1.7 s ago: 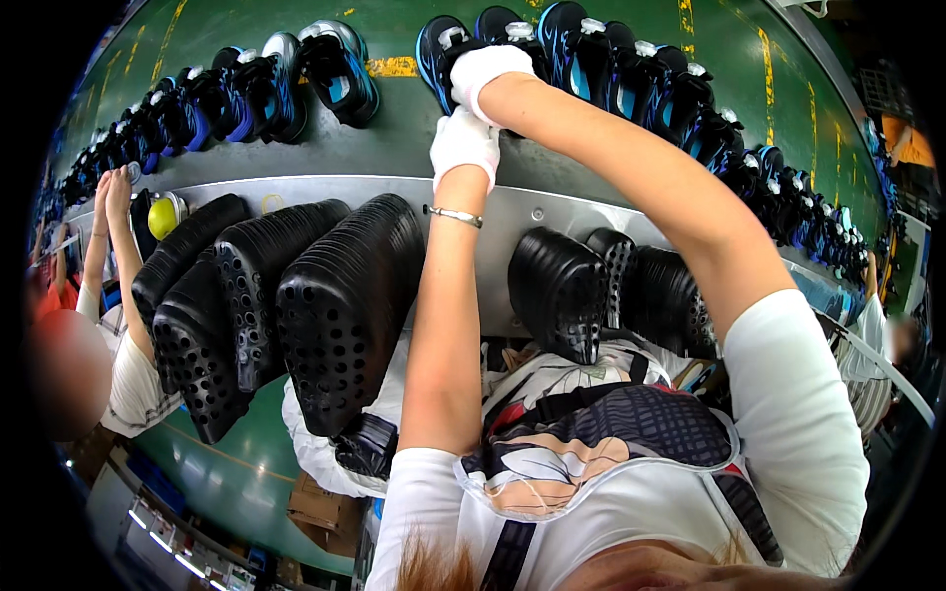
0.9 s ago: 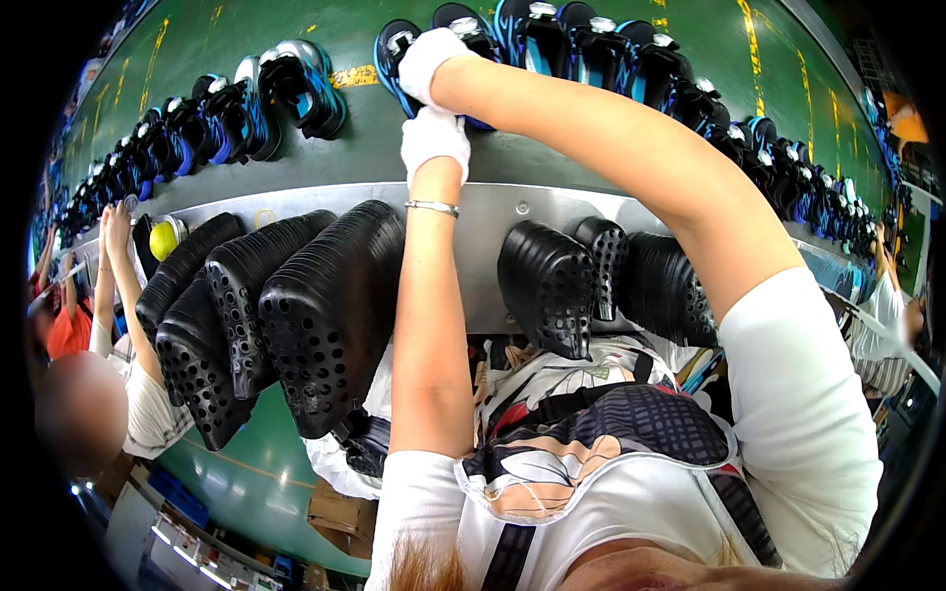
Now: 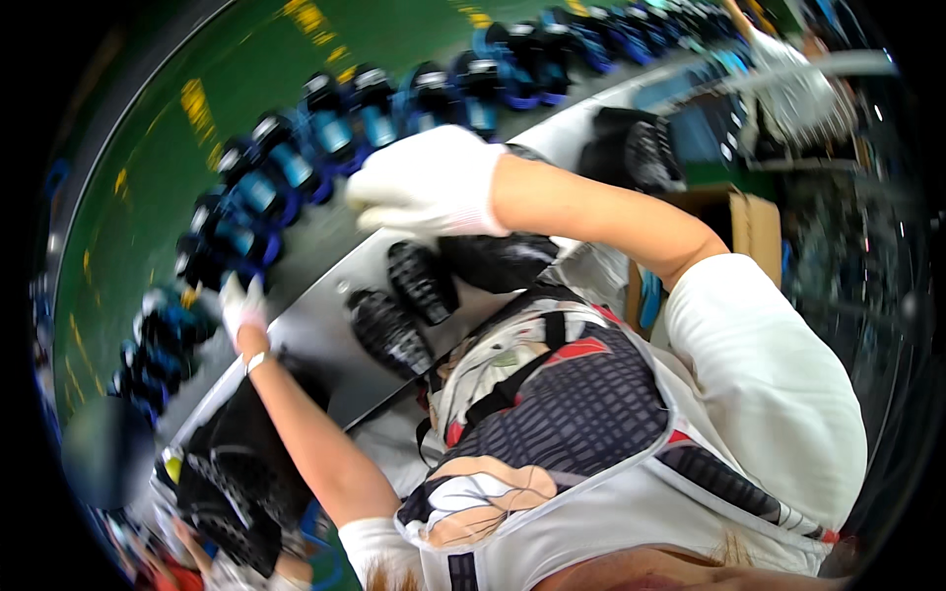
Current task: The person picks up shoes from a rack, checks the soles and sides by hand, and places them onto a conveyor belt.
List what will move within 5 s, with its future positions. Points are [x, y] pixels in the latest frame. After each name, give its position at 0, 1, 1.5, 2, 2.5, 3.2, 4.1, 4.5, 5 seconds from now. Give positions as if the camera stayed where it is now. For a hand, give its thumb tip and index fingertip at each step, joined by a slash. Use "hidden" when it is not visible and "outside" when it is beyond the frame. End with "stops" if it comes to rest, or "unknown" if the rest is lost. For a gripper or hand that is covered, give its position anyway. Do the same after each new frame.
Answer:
black perforated shoe insert: hidden [665, 159] [389, 260] [259, 316] [227, 249] hidden hidden hidden hidden
black and blue sneaker: [210, 266] [192, 296] stops
black and blue sneaker: [236, 229] [236, 229] [236, 229] [236, 229] [236, 229] [204, 246] [194, 275] stops
black and blue sneaker: [257, 185] [257, 185] [257, 185] [257, 185] [257, 185] [257, 185] [211, 206] [256, 195] [256, 195]
black and blue sneaker: [293, 157] [293, 157] [293, 157] [293, 157] [293, 157] [293, 157] [266, 173] [258, 191] [258, 191]
left hand: [254, 275]/[233, 270] [289, 324]/[269, 310] [337, 294]/[362, 230] [231, 309]/[249, 285] [249, 264]/[234, 259] [264, 250]/[263, 248] [263, 210]/[258, 219] [313, 208]/[302, 204] [276, 275]/[265, 266]
right hand: [377, 221]/[381, 199] [685, 193]/[681, 176] [488, 245]/[458, 233] [295, 322]/[299, 278] [233, 243]/[266, 221] [231, 241]/[226, 237] [293, 212]/[309, 191] [364, 186]/[361, 165] [666, 190]/[665, 163]

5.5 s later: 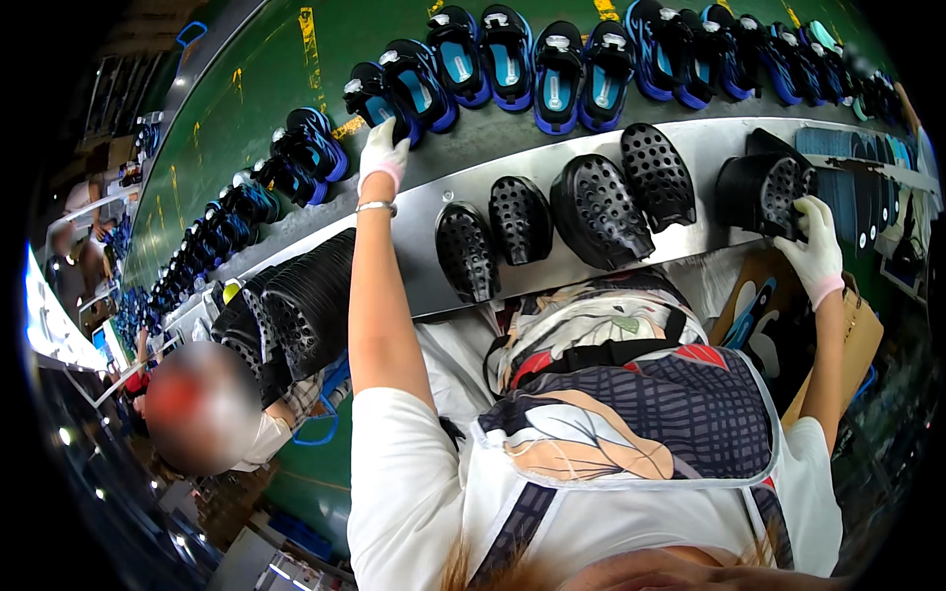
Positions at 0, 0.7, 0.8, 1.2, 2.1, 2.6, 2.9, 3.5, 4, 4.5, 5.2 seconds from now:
black perforated shoe insert: [780, 195] [784, 200] [775, 198] [651, 163] [356, 129] hidden hidden hidden hidden hidden hidden
black perforated shoe insert: hidden hidden hidden hidden hidden hidden hidden hidden [814, 200] [833, 174] [389, 172]
black and blue sneaker: [380, 103] [361, 99] [363, 115] [361, 131] [366, 103] [372, 106] [378, 109] [355, 129] [341, 135] stops
left hand: [404, 137]/[392, 120] [377, 97]/[372, 99] [383, 128]/[372, 119] [455, 112]/[461, 99] [407, 143]/[401, 131] [416, 131]/[414, 135] [417, 134]/[414, 140] [384, 146]/[365, 133] [399, 155]/[389, 140] [441, 161]/[434, 141] [372, 171]/[383, 152]
right hand: [785, 243]/[799, 204] [795, 253]/[808, 213] [793, 250]/[805, 211] [715, 212]/[717, 138] [392, 122]/[427, 101] [389, 122]/[393, 114] [391, 114]/[389, 109] [611, 86]/[614, 77] [815, 242]/[819, 223] [827, 225]/[835, 203] [420, 203]/[453, 164]

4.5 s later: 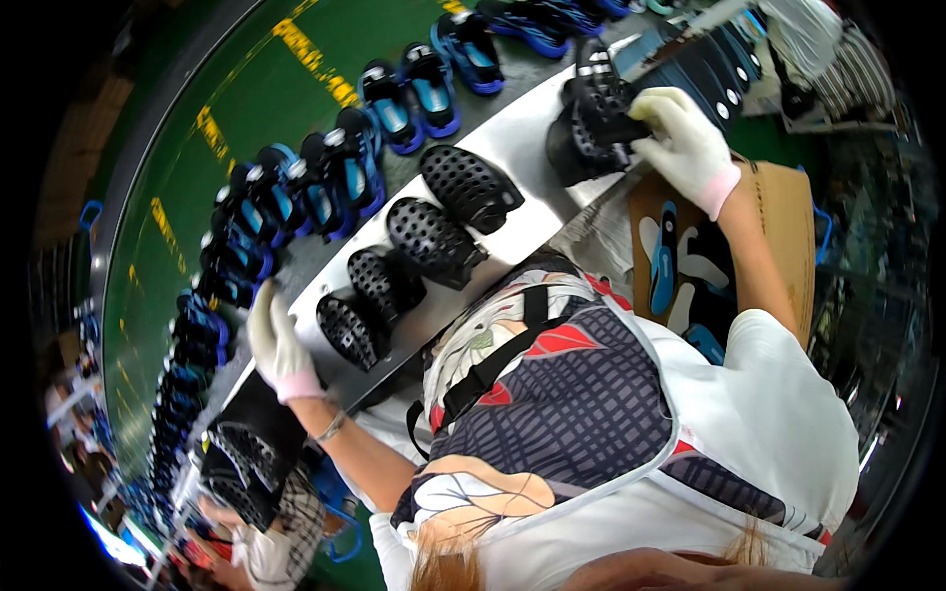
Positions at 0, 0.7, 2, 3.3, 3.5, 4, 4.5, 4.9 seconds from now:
black perforated shoe insert: [603, 92] [241, 340] [211, 294] hidden hidden hidden hidden hidden
black and blue sneaker: [236, 256] [236, 256] [203, 282] [201, 300] [201, 300] [207, 298] [214, 282] [209, 295]
black and blue sneaker: [230, 218] [230, 218] [230, 218] [209, 250] [225, 241] [217, 253] stops
black and blue sneaker: [270, 197] [270, 197] hidden [232, 221] [257, 208] [239, 218] stops
left hand: [267, 313]/[260, 295] [229, 347]/[230, 326] [238, 281]/[236, 281] [244, 256]/[241, 254] [270, 243]/[271, 245] [201, 307]/[191, 320] [207, 288]/[208, 297] [205, 307]/[205, 320]
right hand: [626, 144]/[622, 117] [264, 358]/[273, 313] [204, 291]/[220, 272] [266, 273]/[271, 250] [290, 244]/[291, 220] [260, 251]/[267, 232] [223, 285]/[219, 280] [223, 315]/[229, 295]

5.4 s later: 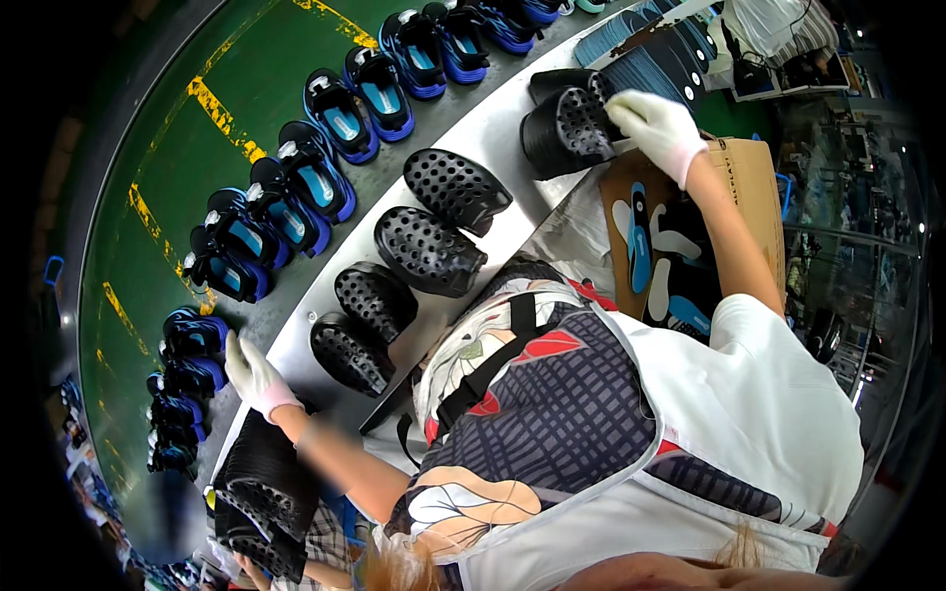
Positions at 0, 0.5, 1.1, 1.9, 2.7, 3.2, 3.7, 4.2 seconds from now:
black perforated shoe insert: [582, 126] [578, 123] [590, 114] [244, 338] hidden hidden hidden hidden
black and blue sneaker: [226, 266] [226, 266] [226, 266] [226, 266] [214, 261] [224, 258] [220, 264] [215, 305]
left hand: [239, 340]/[226, 332] [287, 314]/[274, 301] [287, 321]/[272, 306] [214, 341]/[230, 325] [254, 275]/[249, 275] [255, 275]/[261, 279] [252, 286]/[248, 289] [235, 324]/[225, 320]
right hand: [609, 113]/[607, 108] [610, 158]/[604, 121] [617, 166]/[610, 116] [265, 357]/[272, 313] [225, 275]/[227, 264] [235, 269]/[232, 263] [232, 287]/[242, 265] [636, 87]/[638, 86]

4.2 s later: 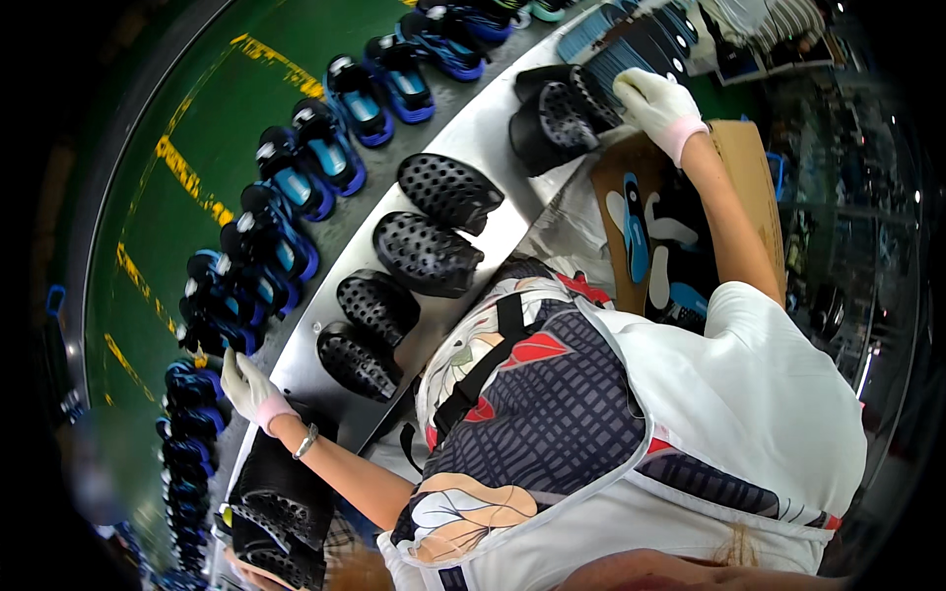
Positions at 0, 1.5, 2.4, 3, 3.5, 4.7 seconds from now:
black perforated shoe insert: [594, 98] [288, 319] [244, 310] [209, 324] hidden hidden
black and blue sneaker: [225, 291] [225, 291] [225, 291] [200, 319] [206, 314] [206, 349]
left hand: [238, 353]/[228, 350] [257, 346]/[268, 294] [242, 355]/[227, 358] [236, 313]/[236, 316] [248, 317]/[250, 317] [273, 279]/[258, 282]
right hand: [616, 88]/[618, 86] [341, 337]/[312, 309] [246, 332]/[264, 303] [203, 327]/[213, 300] [220, 315]/[215, 311] [293, 246]/[283, 234]

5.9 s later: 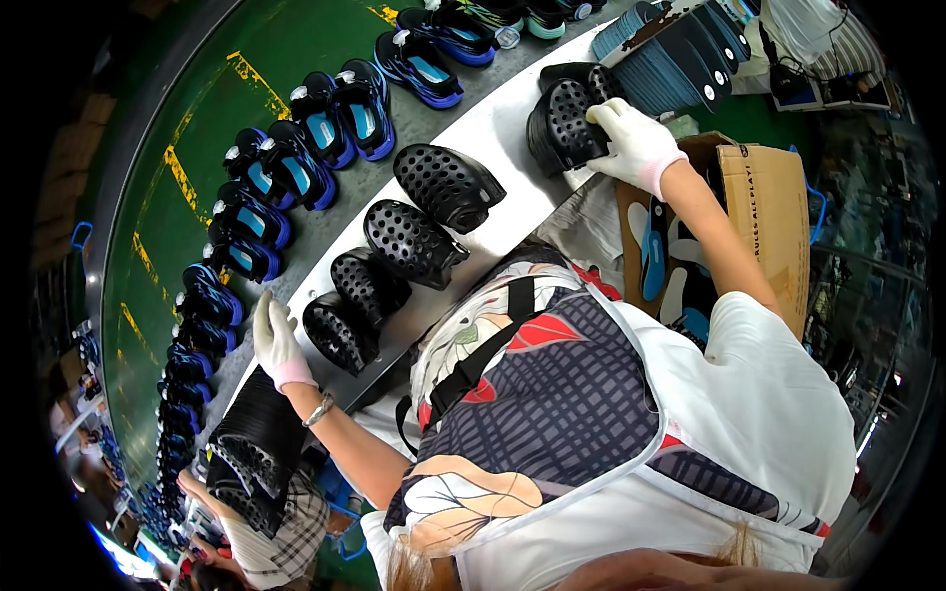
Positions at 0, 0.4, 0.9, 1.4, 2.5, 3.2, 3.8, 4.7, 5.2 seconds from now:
black perforated shoe insert: [573, 121] [417, 171] [253, 332] [245, 275] hidden hidden hidden hidden hidden
black perforated shoe insert: [605, 86] [605, 86] [605, 86] hidden hidden hidden [602, 102] [251, 350] [231, 321]
black and blue sneaker: [244, 251] [244, 251] [244, 251] [244, 251] [241, 255] [228, 280] stops
left hand: [270, 303]/[267, 292] [254, 272]/[271, 248] [215, 339]/[227, 309] [259, 285]/[250, 279] [270, 267]/[268, 268] [253, 301]/[235, 295] [252, 313]/[246, 302] [240, 363]/[246, 318] [217, 334]/[228, 318]
right hand: [597, 157]/[594, 117] [476, 212]/[449, 149] [269, 344]/[274, 304] [251, 276]/[261, 244] [224, 262]/[226, 255] [528, 79]/[530, 79] [630, 135]/[619, 119] [286, 361]/[262, 341] [242, 344]/[251, 310]

